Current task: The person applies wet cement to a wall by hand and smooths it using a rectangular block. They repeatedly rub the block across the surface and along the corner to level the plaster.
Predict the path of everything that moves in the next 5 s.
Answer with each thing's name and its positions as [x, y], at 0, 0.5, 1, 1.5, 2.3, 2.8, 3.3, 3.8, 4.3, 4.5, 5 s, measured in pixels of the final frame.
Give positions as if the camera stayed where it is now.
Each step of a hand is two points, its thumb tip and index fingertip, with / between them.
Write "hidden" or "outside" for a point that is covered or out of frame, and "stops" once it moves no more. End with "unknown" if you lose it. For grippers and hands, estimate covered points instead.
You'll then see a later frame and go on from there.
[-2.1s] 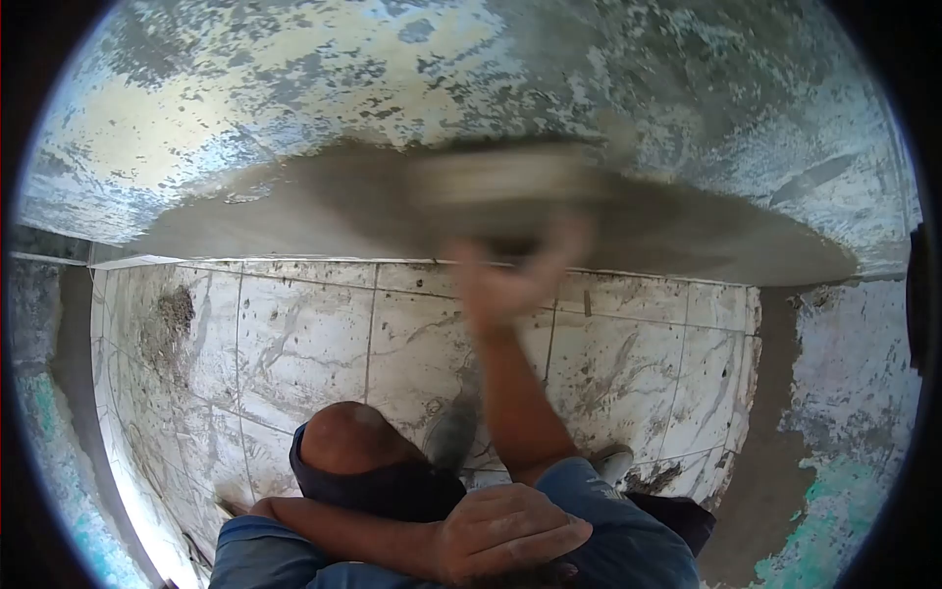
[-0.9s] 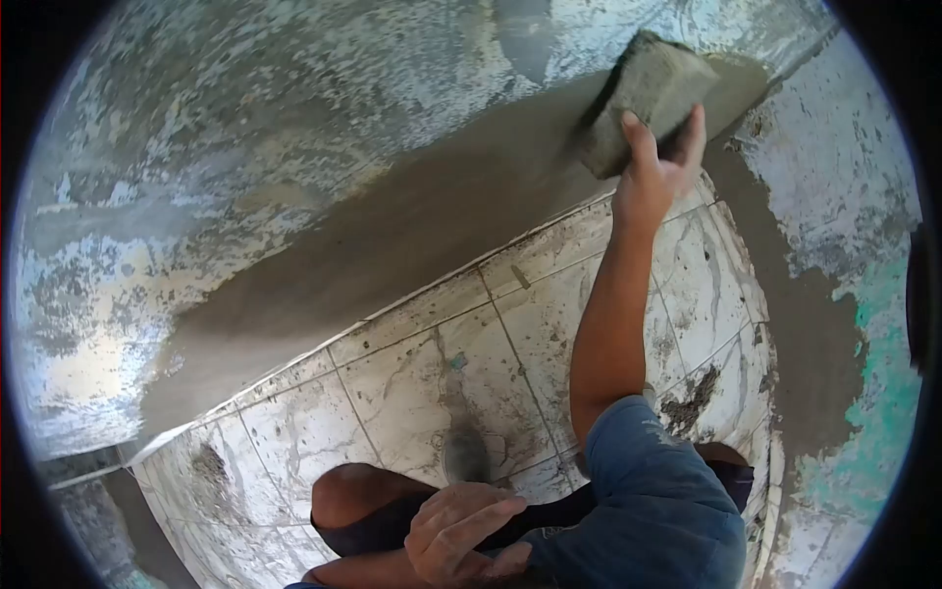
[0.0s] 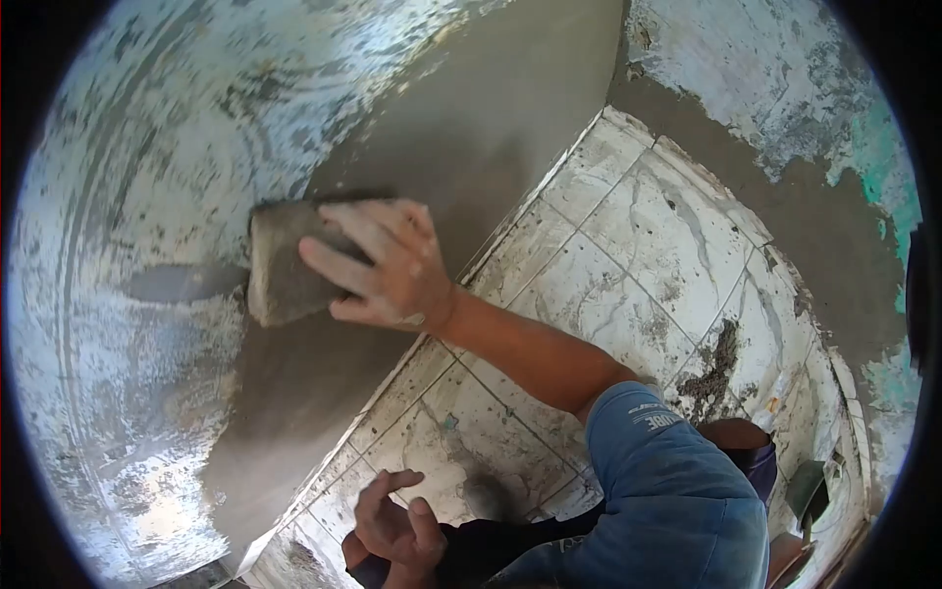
cement-stained rectangular sponge block: [312, 261] [620, 14] outside [623, 99] [597, 85] [628, 75] [607, 89] [614, 119] [629, 19] [644, 16] [585, 123]
right hand: [339, 301]/[307, 252] [612, 19]/[642, 1] [626, 18]/outside [619, 94]/[633, 96] [613, 78]/[615, 98] [631, 66]/[642, 81] [609, 79]/[614, 93] [621, 111]/[625, 125] [623, 26]/[636, 32] [634, 33]/[657, 36] [580, 132]/[600, 126]

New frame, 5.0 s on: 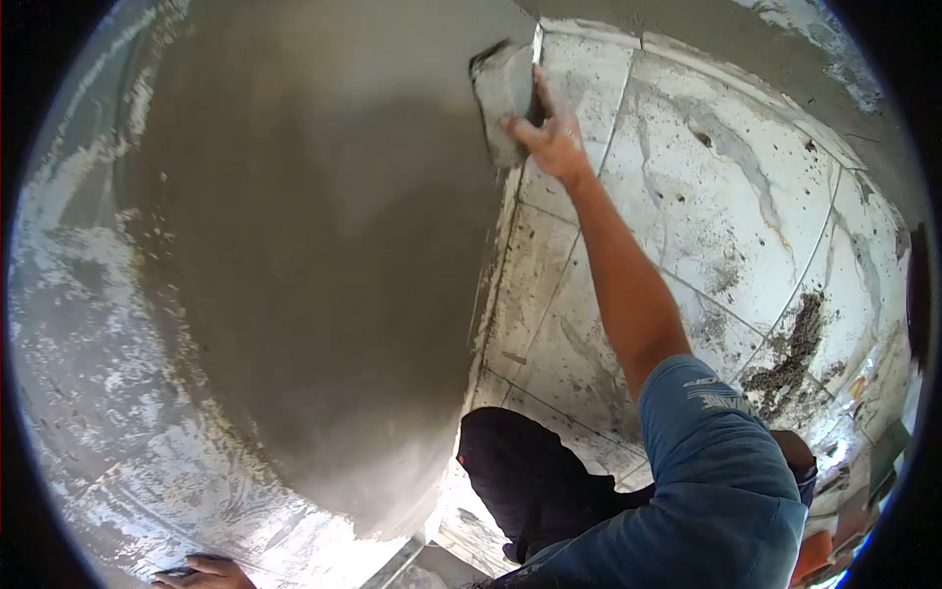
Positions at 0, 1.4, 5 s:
cement-stained rectangular sponge block: [505, 100] [511, 71] hidden
right hand: [501, 131]/[535, 80] [521, 67]/[531, 10] unknown

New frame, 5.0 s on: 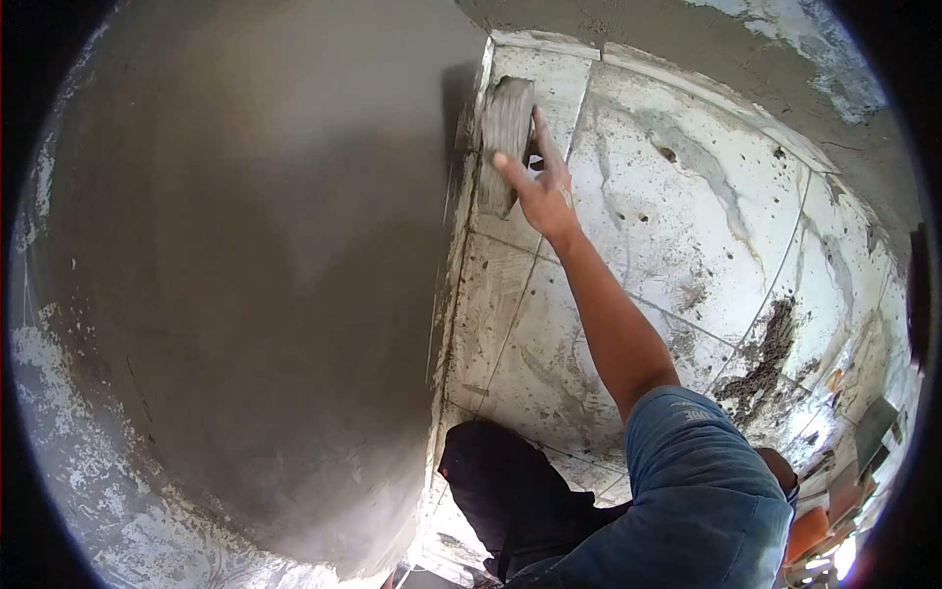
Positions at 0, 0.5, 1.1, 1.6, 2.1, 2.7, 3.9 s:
cement-stained rectangular sponge block: hidden hidden [377, 115] [280, 291] [312, 161] [170, 160] [309, 293]

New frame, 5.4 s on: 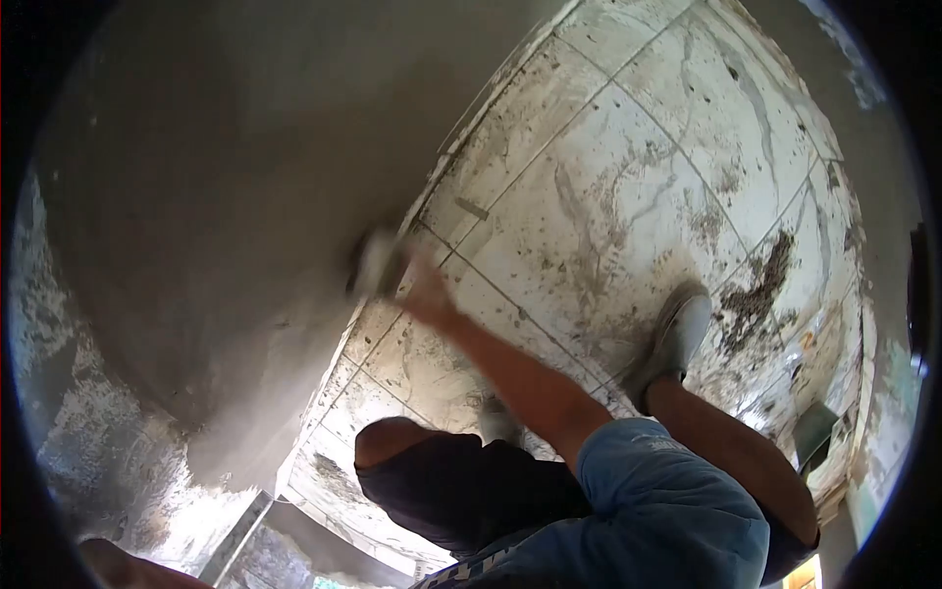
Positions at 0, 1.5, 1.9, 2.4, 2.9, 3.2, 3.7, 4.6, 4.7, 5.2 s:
cement-stained rectangular sponge block: [380, 265] outside [262, 481] [198, 430] [213, 462] [177, 385] [174, 485] [194, 467] [199, 462] [162, 511]

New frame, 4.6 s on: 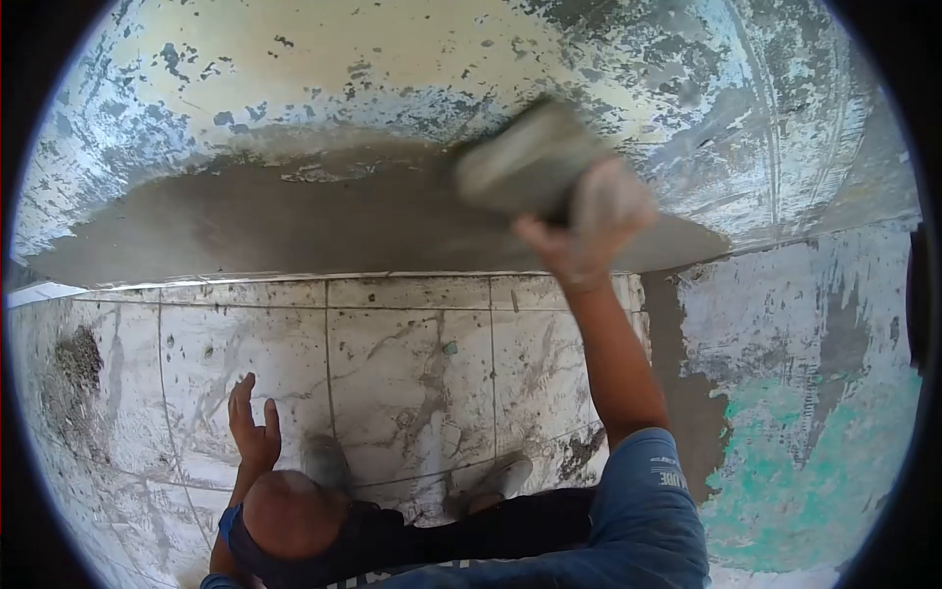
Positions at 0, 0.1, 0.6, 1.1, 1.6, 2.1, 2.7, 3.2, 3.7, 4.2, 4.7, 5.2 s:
cement-stained rectangular sponge block: [527, 165] [569, 199] [644, 162] [540, 162] [562, 217] [602, 223] [476, 172] [303, 141] [283, 156] [680, 166] [571, 216] [550, 228]
left hand: [265, 404]/[248, 378] [264, 405]/[247, 380] [254, 405]/[238, 383] [257, 412]/[242, 390] [262, 407]/[245, 384] [257, 411]/[240, 390] [274, 411]/[255, 390] [264, 409]/[242, 388] [246, 417]/[226, 397] [217, 434]/[199, 418] [262, 361]/[243, 325] [516, 270]/[546, 199]
right hand: [554, 210]/[634, 173] [561, 220]/[632, 183] [581, 204]/[653, 160] [556, 220]/[620, 168] [567, 247]/[616, 200] [590, 246]/[629, 208] [477, 213]/[509, 171] [357, 200]/[339, 137] [327, 209]/[307, 149] [642, 196]/[704, 165] [574, 240]/[603, 215] [538, 251]/[559, 232]

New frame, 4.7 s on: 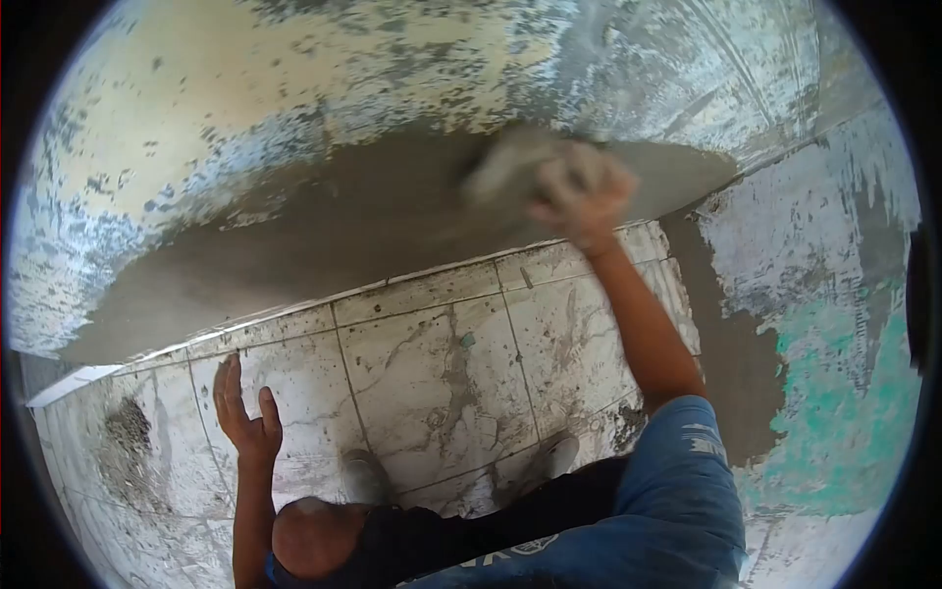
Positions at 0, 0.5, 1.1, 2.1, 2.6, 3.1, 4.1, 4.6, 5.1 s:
cement-stained rectangular sponge block: [518, 174] [486, 192] [667, 171] [450, 225] [680, 175] [493, 196] [455, 185] [615, 176] [656, 181]
left hand: [259, 387]/[235, 359] [436, 247]/[424, 165] [407, 114]/[410, 4] [412, 111]/[434, 10] [415, 113]/[442, 12] [414, 112]/[434, 12] [389, 116]/[389, 11] [406, 118]/[410, 19] [405, 121]/[412, 21]
right hand: [533, 198]/[549, 162] [486, 220]/[493, 193] [653, 171]/[684, 178] [433, 260]/[469, 225] [670, 183]/[695, 182] [484, 248]/[517, 210] [451, 220]/[486, 188] [581, 203]/[627, 191] [632, 192]/[659, 188]

